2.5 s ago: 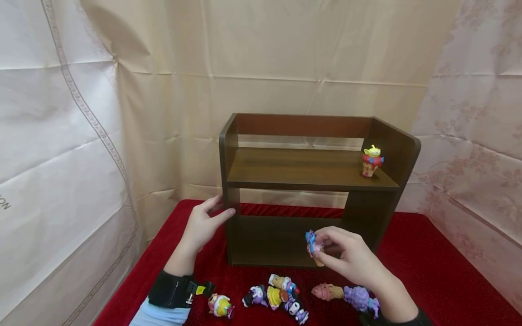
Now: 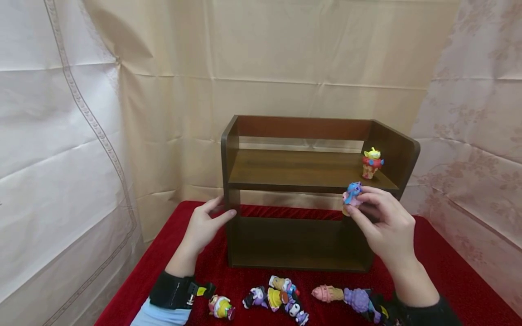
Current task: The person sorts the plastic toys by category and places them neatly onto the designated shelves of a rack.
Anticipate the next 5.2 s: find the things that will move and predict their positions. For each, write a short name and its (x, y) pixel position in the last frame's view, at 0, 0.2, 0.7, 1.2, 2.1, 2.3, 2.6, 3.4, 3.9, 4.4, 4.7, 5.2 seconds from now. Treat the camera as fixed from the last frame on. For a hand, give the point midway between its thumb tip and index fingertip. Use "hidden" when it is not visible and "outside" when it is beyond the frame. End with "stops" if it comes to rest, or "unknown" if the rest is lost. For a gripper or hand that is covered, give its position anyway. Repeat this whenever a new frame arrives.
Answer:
blue Stitch ice cream cone toy: (352, 198) (355, 193) (359, 184) (363, 174) (356, 170) (356, 169) (355, 170) (350, 167) stops
right hand: (354, 205) (356, 199) (361, 188) (364, 176) (355, 174) (357, 175) (356, 175) (352, 169) (349, 168) (348, 167) (350, 167) (356, 167)

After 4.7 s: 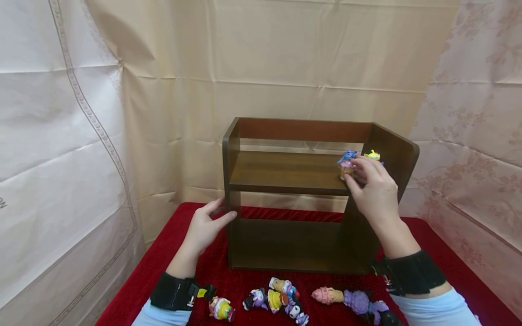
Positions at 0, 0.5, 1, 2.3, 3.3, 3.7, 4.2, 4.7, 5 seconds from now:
right hand: (349, 169) (356, 169) (365, 171) (346, 219) (342, 247) (339, 253) (332, 267) (330, 278) (328, 281)

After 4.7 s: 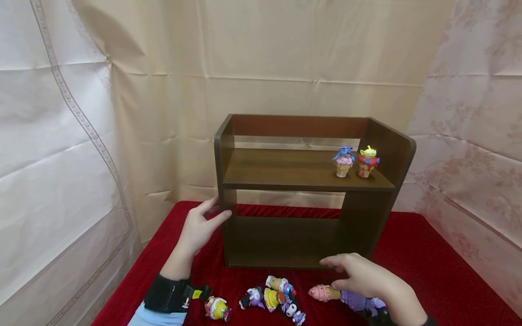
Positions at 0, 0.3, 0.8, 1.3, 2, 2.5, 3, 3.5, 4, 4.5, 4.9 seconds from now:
pink pig ice cream cone toy: (324, 292) (324, 292) (324, 292) (323, 295) (321, 298) (319, 298) (319, 299) (315, 288) (309, 267) (310, 251) (314, 246)
right hand: (327, 277) (325, 280) (321, 285) (320, 290) (317, 298) (315, 300) (315, 302) (309, 291) (302, 269) (305, 249) (310, 246)

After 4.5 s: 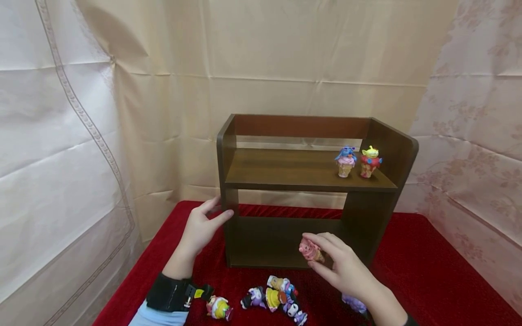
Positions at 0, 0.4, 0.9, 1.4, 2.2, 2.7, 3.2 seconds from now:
pink pig ice cream cone toy: (312, 251) (315, 246) (324, 239) (330, 234) (334, 224) (339, 201) (341, 176)
right hand: (307, 249) (311, 246) (322, 238) (330, 234) (333, 225) (337, 200) (341, 178)

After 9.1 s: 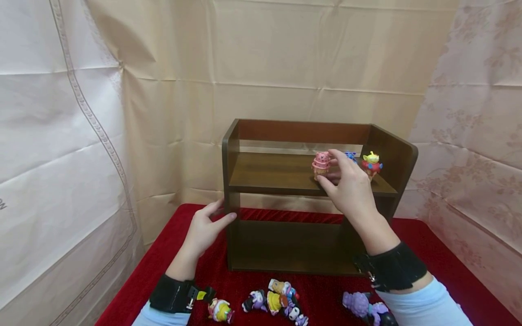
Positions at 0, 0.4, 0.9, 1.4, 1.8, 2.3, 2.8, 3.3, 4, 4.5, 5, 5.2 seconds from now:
right hand: (324, 165) (330, 167) (331, 176) (318, 200) (308, 216) (298, 236) (291, 250) (284, 264) (276, 290) (273, 302) (270, 306) (270, 307)

